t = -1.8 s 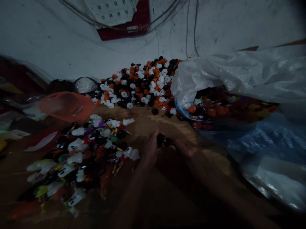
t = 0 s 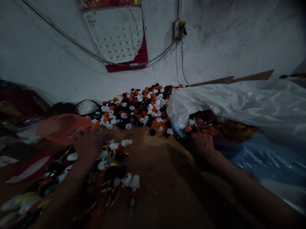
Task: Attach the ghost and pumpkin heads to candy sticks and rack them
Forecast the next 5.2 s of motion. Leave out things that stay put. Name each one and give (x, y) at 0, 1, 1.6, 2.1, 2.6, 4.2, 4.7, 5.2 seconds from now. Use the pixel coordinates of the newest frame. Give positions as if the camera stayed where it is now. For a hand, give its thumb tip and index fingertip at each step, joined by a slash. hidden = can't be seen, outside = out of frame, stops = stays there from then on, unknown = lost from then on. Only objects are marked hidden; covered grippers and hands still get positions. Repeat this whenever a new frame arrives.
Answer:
black toy head: (153, 132) (162, 135) (163, 167) (168, 169) (173, 176) hidden (175, 176) (179, 177)
candy stick with black base: hidden hidden (174, 172) (182, 174) (185, 184) hidden (191, 184) (197, 178)
left hand: (108, 133)/(107, 130) (166, 135)/(164, 139) (162, 152)/(167, 165) (168, 156)/(172, 169) (175, 160)/(178, 176) (188, 169)/(191, 175) (179, 162)/(179, 176) (178, 158)/(185, 173)

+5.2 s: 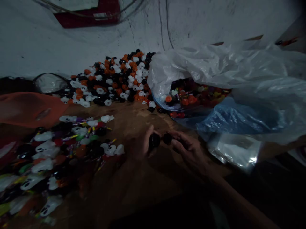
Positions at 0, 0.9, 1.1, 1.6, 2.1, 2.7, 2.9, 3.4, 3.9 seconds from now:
black toy head: (154, 141) (157, 141) (152, 141) (149, 143) (152, 143) (157, 146) (157, 147) (161, 150) (163, 149)
candy stick with black base: (169, 139) (171, 139) (167, 143) (165, 142) (164, 145) (163, 149) hidden hidden hidden
left hand: (152, 126)/(160, 137) (165, 141)/(163, 139) (161, 142)/(161, 141) (144, 128)/(154, 141) (149, 129)/(158, 140) (156, 134)/(161, 146) (158, 135)/(159, 147) (162, 138)/(158, 151) (162, 138)/(161, 150)
right hand: (174, 142)/(169, 135) (176, 144)/(167, 136) (173, 148)/(166, 141) (167, 146)/(163, 140) unknown

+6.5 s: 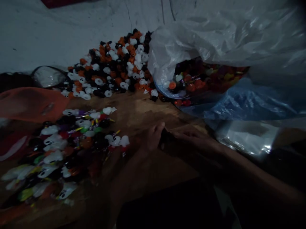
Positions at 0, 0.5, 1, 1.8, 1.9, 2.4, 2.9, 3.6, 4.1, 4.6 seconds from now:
black toy head: (164, 137) (158, 134) (157, 135) (157, 137) (158, 137) hidden hidden hidden hidden hidden
candy stick with black base: (171, 139) (167, 135) (168, 133) (166, 135) (166, 135) hidden hidden hidden hidden hidden
white ghost head: (154, 93) (154, 93) (154, 93) (154, 93) (154, 93) (154, 93) (154, 93) (137, 104) (155, 127) (151, 125)
candy stick with red base: hidden hidden hidden hidden hidden hidden hidden (157, 117) (154, 115) (160, 126)
left hand: (162, 123)/(165, 135) (159, 122)/(160, 131) (169, 140)/(168, 128) (169, 143)/(168, 129) (168, 142)/(168, 131) unknown
right hand: (172, 135)/(170, 146) (174, 138)/(172, 136) (176, 136)/(172, 134) (174, 134)/(170, 135) (173, 134)/(169, 135) unknown

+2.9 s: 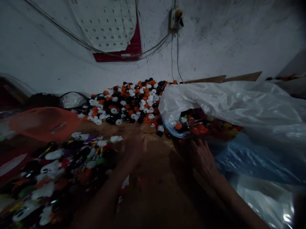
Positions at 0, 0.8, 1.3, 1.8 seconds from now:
white ghost head: (161, 128) (148, 138) (163, 167) (160, 163)
candy stick with red base: hidden (168, 158) (165, 154) (169, 168)
left hand: (145, 135)/(148, 131) (147, 131)/(150, 134) (164, 161)/(165, 160) (160, 157)/(161, 158)

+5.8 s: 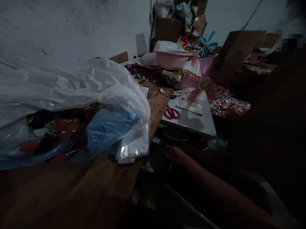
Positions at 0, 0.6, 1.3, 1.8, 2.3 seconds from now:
candy stick with orange base: hidden hidden hidden (21, 218) outside

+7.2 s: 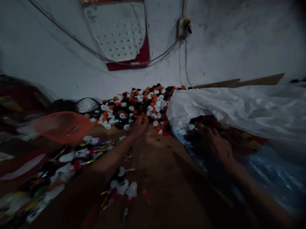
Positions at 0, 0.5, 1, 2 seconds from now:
black toy head: hidden (146, 170) (167, 222) hidden
orange pumpkin head: (142, 119) (157, 157) (167, 166) (181, 189)
white ghost head: hidden (159, 171) (167, 186) hidden
candy stick with orange base: hidden (179, 150) (188, 171) (195, 196)
left hand: (149, 121)/(148, 120) (152, 156)/(158, 157) (175, 170)/(172, 162) (185, 199)/(184, 191)
right hand: (204, 136)/(201, 130) (172, 150)/(172, 150) (190, 170)/(187, 169) (197, 201)/(186, 188)

